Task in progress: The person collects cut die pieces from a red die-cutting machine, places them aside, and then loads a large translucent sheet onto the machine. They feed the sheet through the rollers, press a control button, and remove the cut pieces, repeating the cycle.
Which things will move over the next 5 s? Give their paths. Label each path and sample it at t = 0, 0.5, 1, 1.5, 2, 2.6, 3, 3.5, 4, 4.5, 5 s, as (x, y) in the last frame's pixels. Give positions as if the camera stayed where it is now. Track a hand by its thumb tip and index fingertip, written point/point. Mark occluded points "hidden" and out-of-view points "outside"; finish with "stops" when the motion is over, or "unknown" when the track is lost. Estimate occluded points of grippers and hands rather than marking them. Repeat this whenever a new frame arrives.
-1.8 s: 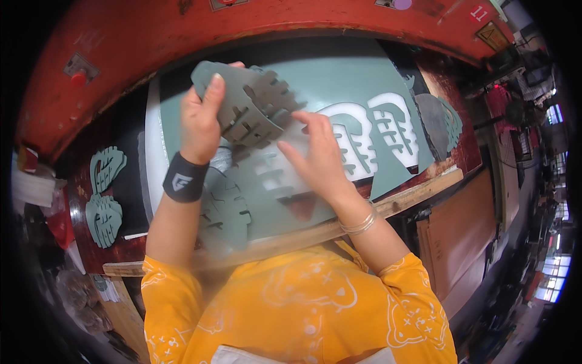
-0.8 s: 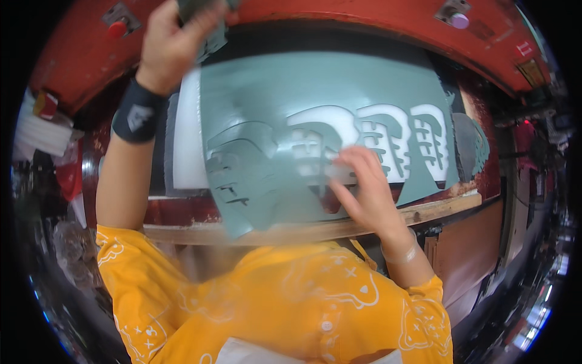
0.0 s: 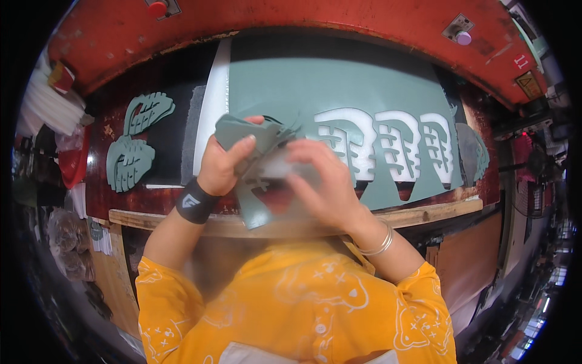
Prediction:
large green sheet: (332, 114) (332, 114) (332, 114) (332, 114) (332, 114) (332, 114) (332, 114) (346, 108) (338, 131) (336, 123) (323, 122)
grey metal cutting die: (467, 153) (467, 153) (467, 153) (467, 153) (467, 153) (467, 153) (467, 153) (467, 153) (467, 153) (468, 146) (344, 116)
stack of green cut pieces: (255, 141) (249, 132) (144, 101) (70, 121) (93, 100) (103, 114) (130, 104) stops
left hand: (250, 137)/(260, 121) (248, 127)/(257, 111) (100, 80)/(123, 61) (57, 106)/(61, 112) (62, 84)/(76, 72) (73, 96)/(83, 93) (154, 102)/(145, 88) (250, 185)/(220, 162) (219, 228)/(203, 207) (230, 171)/(224, 153) (235, 168)/(233, 149)
right hand: (293, 179)/(293, 160) (264, 137)/(277, 126) (290, 177)/(292, 173) (282, 177)/(290, 174) (278, 142)/(276, 106) (260, 143)/(254, 123) (393, 152)/(391, 136) (442, 180)/(444, 166) (468, 186)/(473, 170) (460, 154)/(467, 137) (349, 164)/(354, 119)

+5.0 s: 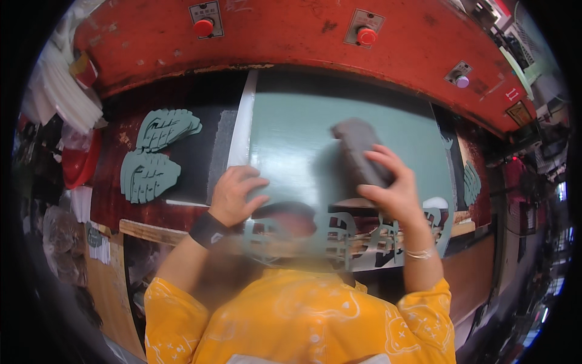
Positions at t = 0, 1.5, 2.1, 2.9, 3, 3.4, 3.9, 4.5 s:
large green sheet: (332, 168) (333, 187) stops
grey metal cutting die: (361, 153) (277, 138) (339, 130) (330, 168) (330, 168) (330, 162) (331, 154) (332, 144)
left hand: (264, 198)/(264, 181) (265, 210)/(254, 189) (260, 203)/(250, 186) (295, 233)/(288, 230) (292, 230)/(285, 227) (291, 228)/(285, 222) (289, 228)/(284, 221) (319, 161)/(303, 132)
right hand: (365, 192)/(368, 156) (262, 170)/(271, 140) (328, 160)/(333, 138) (485, 123)/(504, 131) (482, 117)/(502, 126) (372, 235)/(374, 225) (366, 236)/(374, 228) (322, 170)/(336, 136)

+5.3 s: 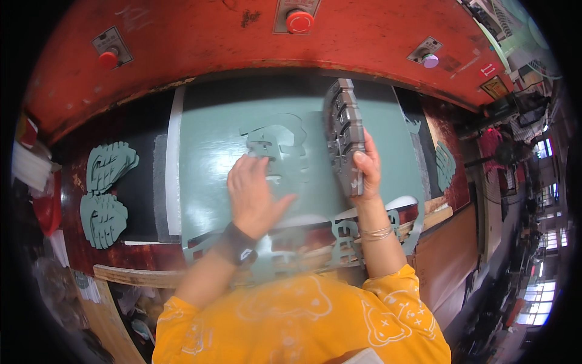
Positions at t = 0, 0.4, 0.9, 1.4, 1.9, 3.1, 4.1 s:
grey metal cutting die: (346, 136) (336, 138) (335, 171) hidden hidden (355, 245) (396, 217)
left hand: (287, 196)/(265, 157) (283, 194)/(264, 153) (308, 257)/(312, 237) (305, 247)/(303, 240) (299, 246)/(298, 244) (357, 285)/(331, 242) (344, 284)/(343, 265)
right hand: (352, 157)/(349, 124) (324, 176)/(328, 148) (445, 122)/(471, 121) (391, 212)/(398, 196) (347, 247)/(350, 232) (347, 265)/(360, 234) (378, 237)/(388, 216)

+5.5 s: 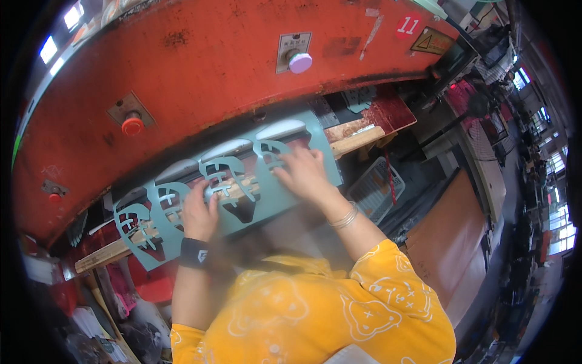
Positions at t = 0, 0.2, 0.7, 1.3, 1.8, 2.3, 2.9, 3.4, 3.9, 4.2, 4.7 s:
large green sheet: (227, 187) (227, 187) (227, 187) (227, 187) (227, 187) (227, 187) (219, 177) (205, 171) (199, 169) (194, 168) (182, 165)
grey metal cutting die: hidden (259, 109) (236, 122) (272, 124) (310, 128) (297, 129) stops
stack of green cut pieces: hidden hidden hidden (243, 145) (243, 145) (232, 127) (194, 90) hidden hidden hidden hidden
stack of green cut pieces: (171, 147) (171, 147) (171, 147) (171, 147) (171, 147) (171, 147) (171, 147) (171, 147) (182, 159) (183, 163) (180, 140)
left hand: (214, 196)/(206, 182) (215, 198)/(208, 181) (223, 167)/(210, 135) (241, 174)/(226, 139) (256, 193)/(257, 165) (221, 120)/(225, 124) (169, 76)/(177, 70) (210, 212)/(223, 192) (220, 204)/(230, 187) (225, 204)/(233, 191) (165, 131)/(179, 123)
right hand: (277, 172)/(282, 159) (280, 170)/(285, 158) (237, 157)/(242, 124) (286, 123)/(279, 115) (308, 143)/(314, 120) (259, 138)/(261, 135) (259, 151)/(265, 158) (269, 164)/(276, 170) (272, 162)/(278, 168) (272, 162)/(278, 168) (259, 151)/(267, 152)

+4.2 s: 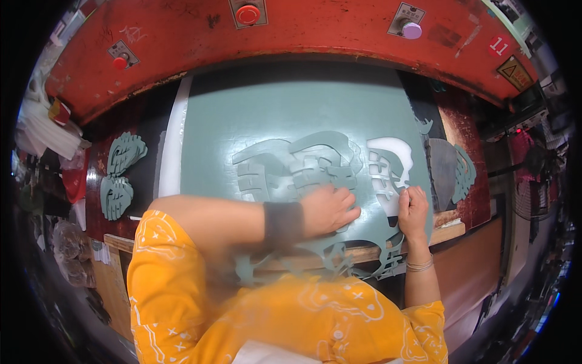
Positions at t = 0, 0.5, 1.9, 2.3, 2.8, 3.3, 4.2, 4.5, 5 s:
large green sheet: (300, 155) (306, 162) (295, 164) (297, 168) (337, 157) (318, 146) (267, 107) stops
stack of green cut pieces: (323, 170) (317, 127) hidden hidden hidden hidden hidden hidden hidden
stack of green cut pieces: (261, 173) (261, 173) (261, 173) (261, 173) (277, 174) (234, 122) (249, 98) (240, 96) (100, 81)
left hand: (334, 220)/(351, 209) (294, 103)/(315, 99) (267, 233)/(293, 219) (276, 232)/(304, 221) (267, 221)/(298, 215) (204, 108)/(218, 93) (241, 85)/(251, 72) (212, 76)/(227, 67) (94, 66)/(98, 66)
right hand: (403, 191)/(405, 200) (406, 182)/(411, 184) (350, 170)/(355, 181) (346, 170)/(351, 179) (327, 167)/(333, 172) (327, 148)/(334, 148) (253, 107)/(266, 105) (278, 100)/(275, 105) (291, 111)/(290, 120)

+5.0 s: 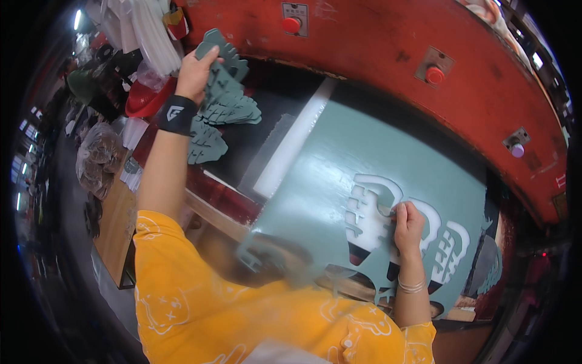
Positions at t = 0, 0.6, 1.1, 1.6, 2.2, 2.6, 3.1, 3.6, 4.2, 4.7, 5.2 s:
large green sheet: (364, 191) (376, 202) (398, 221) (398, 213) (386, 216) stops
grey metal cutting die: (484, 264) (484, 264) (483, 261) (485, 258) (424, 198) (408, 180) (406, 182) (406, 182) hidden hidden (393, 217)
stack of green cut pieces: (221, 71) (234, 109) stops
left hand: (218, 48)/(222, 52) (347, 153)/(350, 124) (330, 215)/(336, 182) (338, 223)/(340, 184) (346, 221)/(351, 185) (350, 224)/(352, 188) (341, 252)/(351, 230) (366, 259)/(365, 244) (379, 227)/(373, 217) (374, 241)/(369, 233) (390, 215)/(367, 182)
right hand: (401, 204)/(395, 210) (452, 229)/(466, 216) (472, 279)/(484, 269) (474, 265)/(488, 251) (412, 220)/(425, 193) (390, 198)/(403, 175) (433, 224)/(448, 207) (520, 170)/(536, 173) (429, 256)/(444, 231) (431, 262)/(445, 239) (373, 244)/(396, 207)

